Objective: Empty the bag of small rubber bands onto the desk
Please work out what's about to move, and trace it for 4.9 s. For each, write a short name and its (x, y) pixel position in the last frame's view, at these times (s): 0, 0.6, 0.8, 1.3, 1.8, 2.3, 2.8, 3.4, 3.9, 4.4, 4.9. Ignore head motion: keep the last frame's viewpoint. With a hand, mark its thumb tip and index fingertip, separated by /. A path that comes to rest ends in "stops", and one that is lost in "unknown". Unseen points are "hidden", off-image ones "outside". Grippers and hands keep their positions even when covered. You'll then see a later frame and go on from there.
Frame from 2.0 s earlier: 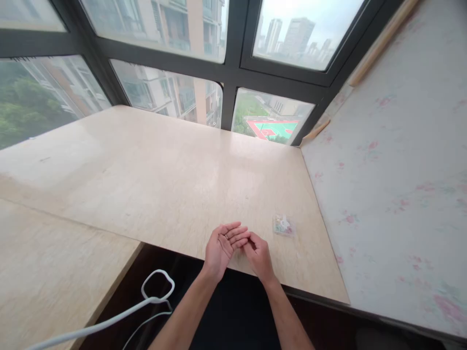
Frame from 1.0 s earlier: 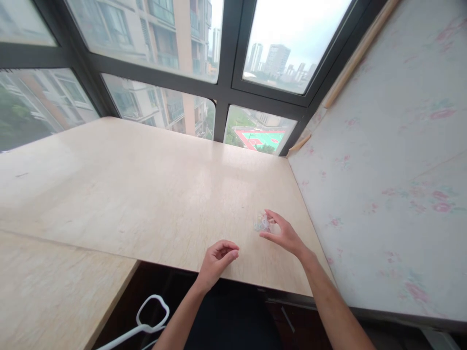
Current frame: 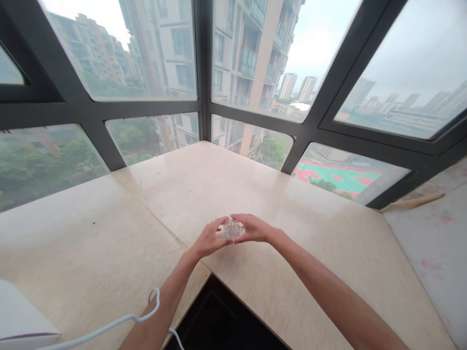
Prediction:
clear plastic box: (231, 230) (228, 230) (229, 229) (231, 232) (230, 233) (212, 214) (204, 201) (223, 192) (266, 225) (315, 269) (334, 279)
clear plastic lid with label: (233, 228) (231, 228) (233, 227) (235, 229) (249, 226) (261, 223) (274, 241) (282, 253) (312, 271) (375, 289) (401, 319)
bunch of small rubber bands: (231, 231) (229, 231) (230, 230) (232, 233) (231, 233) (213, 215) (205, 201) (237, 209) stops
left hand: (233, 241)/(232, 218) (231, 238)/(231, 226) (232, 239)/(233, 226) (235, 241)/(235, 229) (234, 242)/(233, 222) (221, 218)/(211, 204) (213, 197)/(199, 192) (236, 195)/(224, 184) (262, 228)/(258, 213) (326, 288)/(311, 257) (329, 289)/(329, 264)

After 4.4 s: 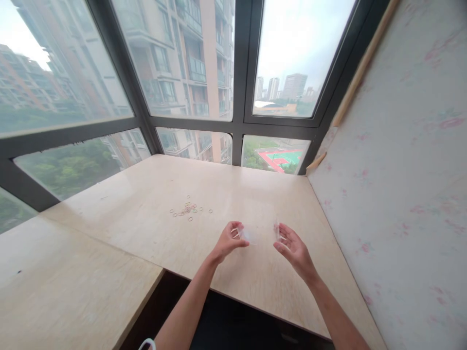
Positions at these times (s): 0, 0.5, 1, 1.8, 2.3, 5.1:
clear plastic box: (244, 234) (268, 237) (292, 249) (282, 245) stops
clear plastic lid with label: (278, 231) (307, 247) (321, 254) (315, 252) stops
left hand: (249, 244)/(242, 226) (264, 246)/(264, 227) (290, 258)/(284, 234) (279, 253)/(277, 229) (222, 205)/(219, 196) (174, 185)/(174, 180)
right hand: (276, 243)/(279, 224) (301, 250)/(306, 234) (319, 258)/(320, 247) (319, 264)/(314, 250) (322, 269)/(317, 258) unknown

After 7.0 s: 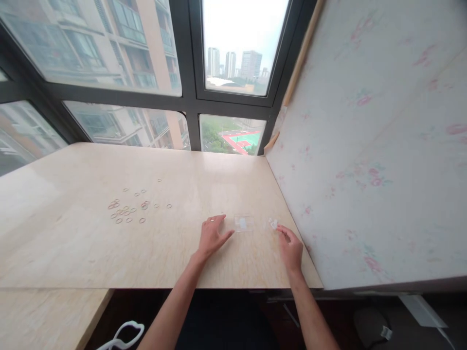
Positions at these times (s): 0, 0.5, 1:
left hand: (231, 231)/(226, 217) (235, 231)/(231, 215) (228, 228)/(229, 226)

